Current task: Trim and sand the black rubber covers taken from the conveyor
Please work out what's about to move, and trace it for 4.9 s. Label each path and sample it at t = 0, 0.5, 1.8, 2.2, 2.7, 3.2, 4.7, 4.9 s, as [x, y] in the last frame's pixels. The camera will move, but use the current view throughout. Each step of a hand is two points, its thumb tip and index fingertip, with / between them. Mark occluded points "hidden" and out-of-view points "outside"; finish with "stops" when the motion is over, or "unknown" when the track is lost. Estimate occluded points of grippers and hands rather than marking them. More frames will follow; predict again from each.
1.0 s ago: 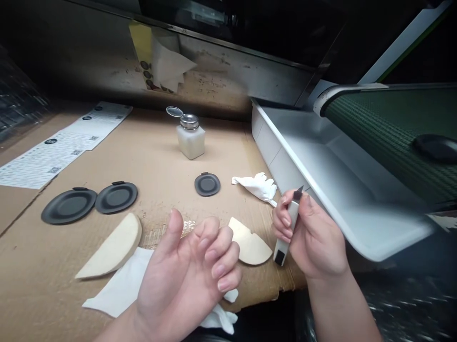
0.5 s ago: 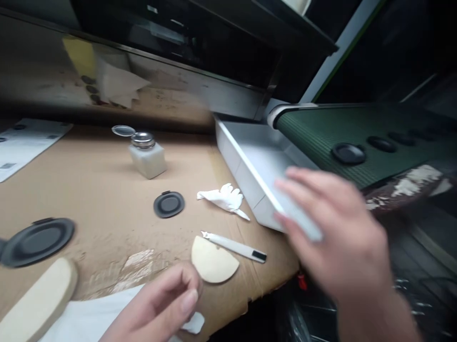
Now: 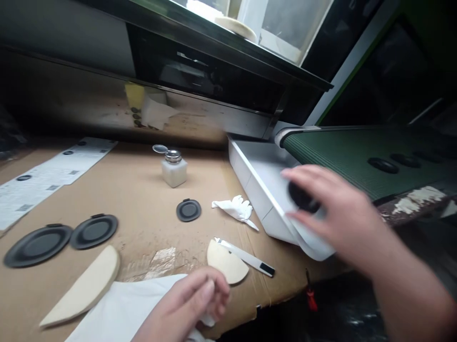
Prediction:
small half-round beige sanding pad: [226, 263] [219, 253] [196, 274] [203, 284] [185, 303] [170, 272] [185, 279] [182, 269]
black rubber cover: [303, 196] [180, 276] [180, 278] [177, 280] [180, 281] [172, 290] [177, 283] [177, 283]
left hand: [208, 265]/[232, 278] [166, 257]/[190, 244] [168, 261]/[187, 256] [165, 262]/[185, 256] [168, 260]/[190, 251] [160, 261]/[186, 259] [163, 261]/[189, 258] [164, 260]/[189, 255]
right hand: [291, 209]/[285, 177] [212, 283]/[210, 260] [205, 285]/[191, 278] [220, 282]/[204, 283] [197, 305]/[184, 302] [179, 281]/[170, 272] [199, 294]/[190, 284] [202, 280]/[190, 270]

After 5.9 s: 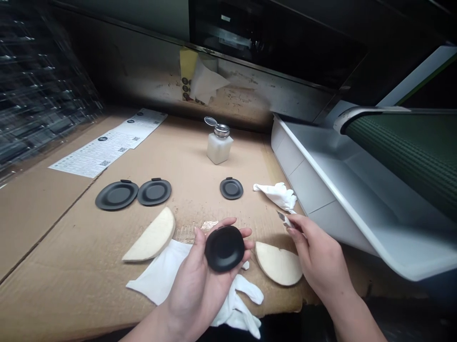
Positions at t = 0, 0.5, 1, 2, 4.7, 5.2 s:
utility knife: [294, 228] [244, 249] [239, 249] [273, 226] [299, 231] [299, 231]
left hand: [207, 226]/[232, 222] [212, 228]/[223, 214] [215, 229]/[225, 217] [215, 229]/[230, 221] unknown
right hand: [291, 230]/[284, 221] [247, 251]/[235, 230] [241, 253]/[230, 233] [273, 233]/[263, 217] outside outside

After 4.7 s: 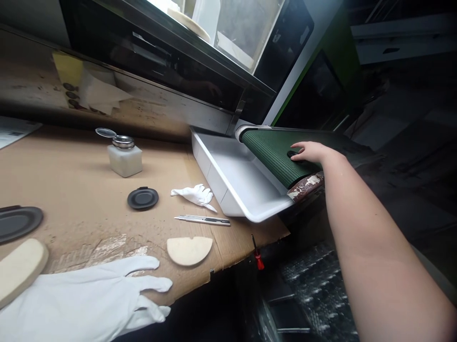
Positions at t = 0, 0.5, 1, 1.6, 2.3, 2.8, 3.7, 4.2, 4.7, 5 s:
small half-round beige sanding pad: [189, 250] [189, 250] [189, 250] [189, 250] [177, 258] [164, 227] [138, 241] [157, 237] [137, 241] [130, 281]
black rubber cover: [294, 154] [286, 145] [145, 255] [140, 261] [122, 256] [122, 254] [124, 256] stops
right hand: [292, 159]/[291, 147] [282, 151]/[284, 136] [143, 267]/[157, 215] [161, 253]/[160, 230] [177, 267]/[167, 251] [171, 234]/[158, 223] [152, 245]/[133, 242] [165, 232]/[154, 226] [149, 246]/[134, 240] [145, 274]/[132, 270]

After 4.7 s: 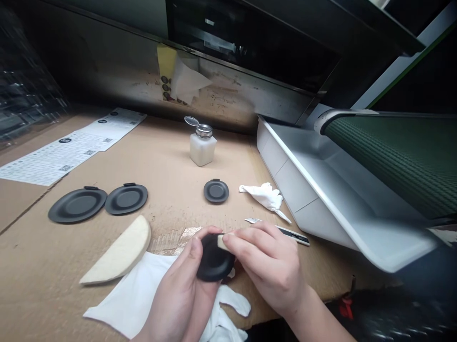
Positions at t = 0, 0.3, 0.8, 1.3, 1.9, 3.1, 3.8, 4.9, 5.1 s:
small half-round beige sanding pad: [227, 242] [225, 293] [208, 286] [200, 255] [221, 250] [207, 242] [202, 246] [242, 236] [266, 232]
black rubber cover: [215, 257] [212, 257] [211, 255] [210, 256] [211, 259] [207, 263] [204, 266] [218, 261] [214, 260]
left hand: [202, 236]/[218, 229] [194, 236]/[214, 232] [194, 237]/[215, 227] [191, 236]/[217, 233] [190, 235]/[218, 228] [191, 238]/[219, 233] [186, 236]/[221, 233] [195, 236]/[223, 231] [191, 234]/[223, 230]
right hand: [239, 252]/[227, 242] [241, 291]/[229, 281] [218, 290]/[208, 287] [211, 264]/[199, 255] [236, 262]/[224, 250] [216, 259]/[208, 246] [208, 270]/[199, 255] [254, 251]/[243, 238] [271, 243]/[261, 230]

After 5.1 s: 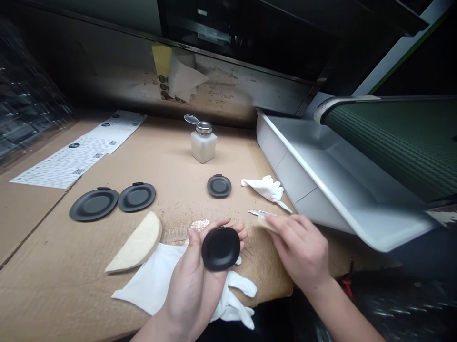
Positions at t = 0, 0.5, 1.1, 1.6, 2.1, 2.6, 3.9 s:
utility knife: [266, 216] [266, 216] [266, 216] [266, 216] [266, 216] hidden [285, 238]
small half-round beige sanding pad: [267, 221] [264, 246] [238, 238] [250, 247] [281, 271] [266, 226] [271, 250]
black rubber cover: [221, 248] [219, 249] [222, 249] [226, 251] [222, 249] [223, 249] [235, 257]
left hand: [198, 226]/[227, 221] [195, 226]/[223, 220] [208, 228]/[228, 222] [209, 230]/[230, 226] [207, 227]/[226, 224] [207, 228]/[227, 224] [246, 268]/[242, 230]
right hand: [272, 231]/[263, 220] [262, 251]/[254, 233] [246, 240]/[236, 239] [249, 239]/[240, 237] [276, 271]/[264, 262] [265, 229]/[258, 219] [296, 244]/[281, 230]

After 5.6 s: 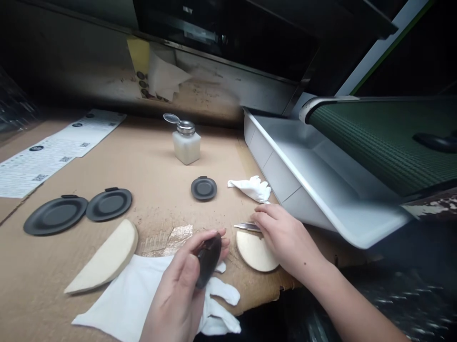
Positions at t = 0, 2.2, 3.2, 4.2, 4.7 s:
utility knife: [256, 228] [260, 299] [260, 299] hidden hidden
black rubber cover: [208, 260] [194, 272] outside [96, 211] [68, 230]
crumpled white cloth: [252, 188] [169, 186] [102, 234] [68, 193] [57, 180]
left hand: [196, 248]/[210, 235] [164, 252]/[198, 237] unknown
right hand: [261, 218]/[252, 217] [190, 182]/[194, 189] [121, 224]/[141, 229] [94, 198]/[111, 191] [73, 183]/[91, 177]

